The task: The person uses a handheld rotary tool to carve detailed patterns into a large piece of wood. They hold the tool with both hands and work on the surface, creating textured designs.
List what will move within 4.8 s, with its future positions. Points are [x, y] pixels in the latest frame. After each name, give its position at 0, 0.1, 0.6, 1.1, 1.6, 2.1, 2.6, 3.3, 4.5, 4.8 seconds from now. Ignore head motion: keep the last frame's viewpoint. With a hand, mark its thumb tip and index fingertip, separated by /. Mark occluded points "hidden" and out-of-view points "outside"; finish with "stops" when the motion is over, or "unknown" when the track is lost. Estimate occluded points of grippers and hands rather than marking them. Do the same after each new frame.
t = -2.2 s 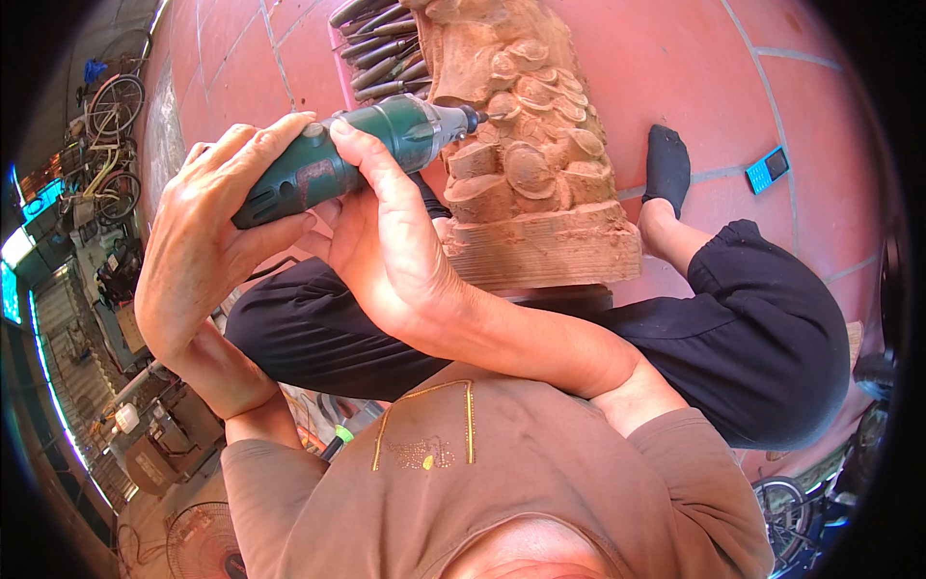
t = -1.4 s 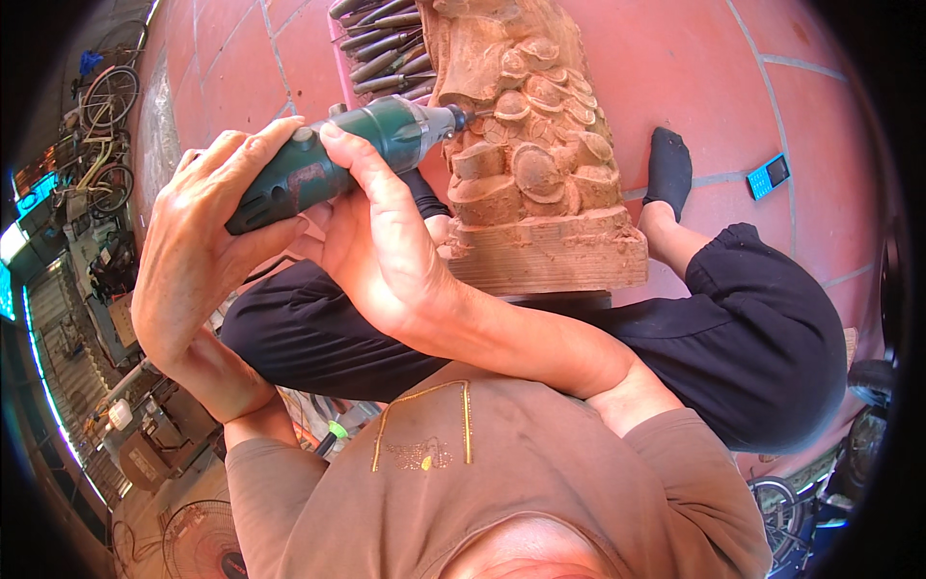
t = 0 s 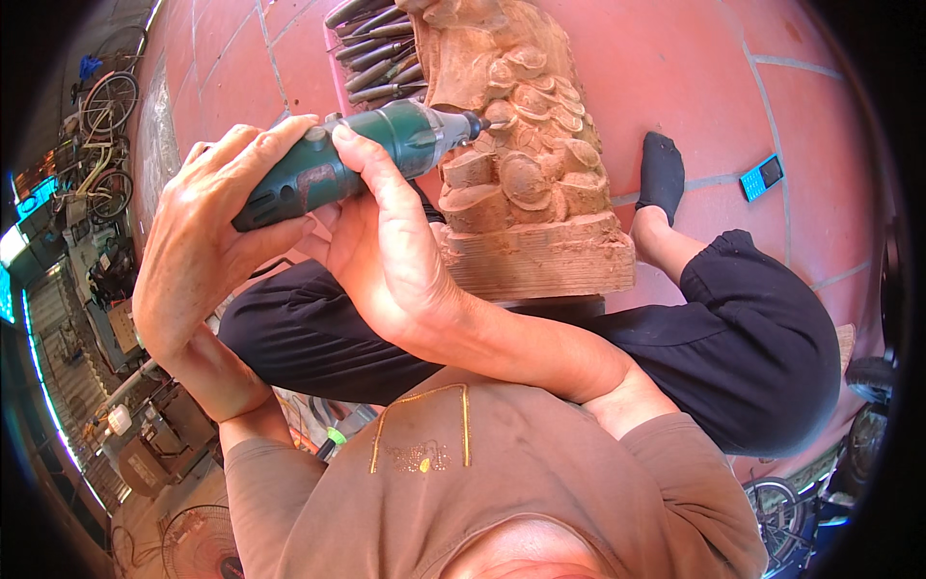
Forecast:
green handheld rotary tool: [356, 159] [353, 161] [339, 173] [334, 159] [374, 192] [354, 181] [366, 185] [385, 178] [395, 173] [395, 173]
left hand: [293, 230]/[306, 117] [291, 232]/[302, 120] [296, 241]/[291, 139] [295, 229]/[283, 146] [326, 259]/[312, 171] [302, 262]/[300, 165] [313, 265]/[317, 163] [319, 254]/[335, 145] [312, 254]/[342, 133] [320, 248]/[344, 133]
right hand: [351, 133]/[325, 136] [348, 137]/[321, 140] [339, 151]/[309, 154] [343, 146]/[310, 140] [332, 209]/[328, 177] [311, 206]/[307, 172] [335, 202]/[331, 168] [358, 193]/[364, 146] [377, 178]/[378, 143] [380, 177]/[382, 139]

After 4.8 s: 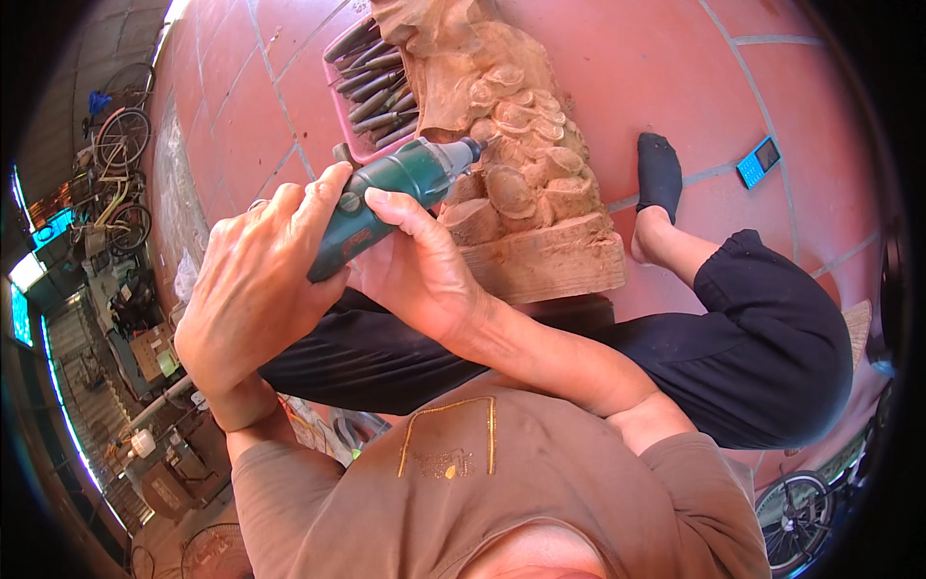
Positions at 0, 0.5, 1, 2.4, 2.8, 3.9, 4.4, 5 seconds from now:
green handheld rotary tool: [386, 195] [392, 193] [397, 190] [386, 194] [388, 199] [369, 220] [361, 220] [355, 216]
left hand: [325, 266]/[337, 163] [324, 268]/[340, 161] [333, 255]/[349, 155] [316, 269]/[336, 162] [322, 269]/[343, 166] [319, 280]/[325, 191] [307, 290]/[317, 190] [305, 281]/[315, 188]
right hand: [371, 200]/[373, 166] [377, 197]/[383, 160] [388, 187]/[375, 170] [370, 195]/[364, 172] [376, 201]/[376, 168] [360, 223]/[344, 205] [345, 227]/[332, 207] [337, 224]/[332, 204]

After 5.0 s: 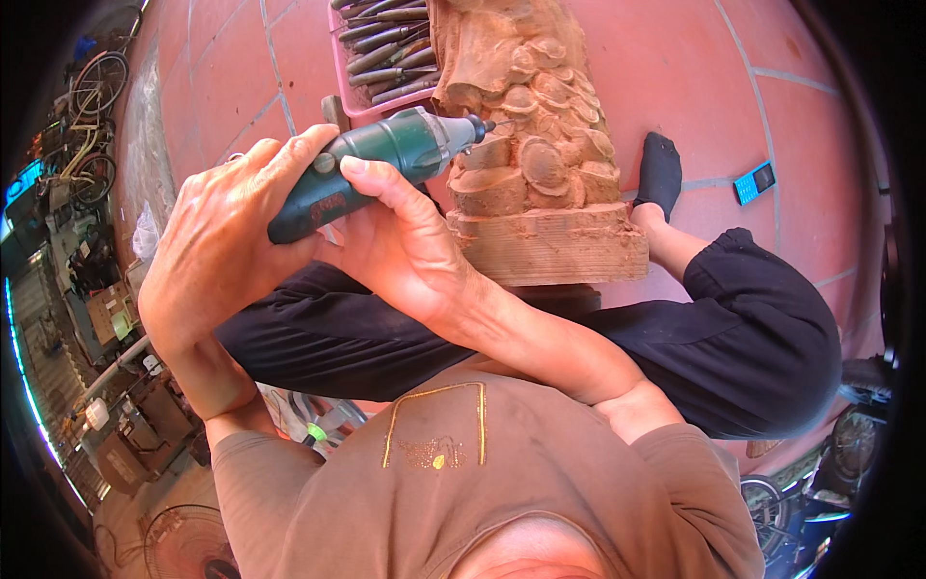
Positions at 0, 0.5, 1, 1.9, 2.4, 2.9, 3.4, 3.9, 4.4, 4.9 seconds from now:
right hand: [352, 169]/[344, 147] [351, 163]/[339, 148] [347, 158]/[329, 136] [350, 160]/[335, 138] [349, 165]/[334, 146] [347, 174]/[335, 155] [350, 173]/[329, 156] [353, 170]/[339, 154] stops

